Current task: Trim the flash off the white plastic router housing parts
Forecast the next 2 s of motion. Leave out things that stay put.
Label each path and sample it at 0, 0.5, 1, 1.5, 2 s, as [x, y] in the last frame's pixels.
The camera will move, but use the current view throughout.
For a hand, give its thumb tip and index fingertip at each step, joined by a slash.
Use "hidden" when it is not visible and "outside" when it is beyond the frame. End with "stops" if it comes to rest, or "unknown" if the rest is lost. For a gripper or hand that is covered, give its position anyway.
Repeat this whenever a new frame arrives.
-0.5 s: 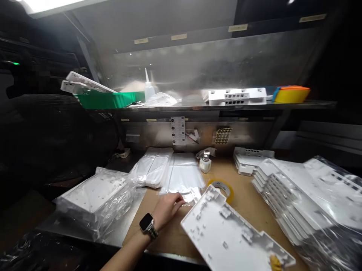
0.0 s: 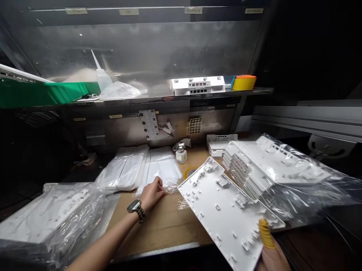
white plastic router housing: [225, 214] [214, 210] [204, 207] [206, 208] [191, 203]
left hand: [166, 191]/[165, 187] [166, 184]/[165, 182] [169, 187]/[168, 186] [168, 184]/[167, 178] [166, 182]/[166, 181]

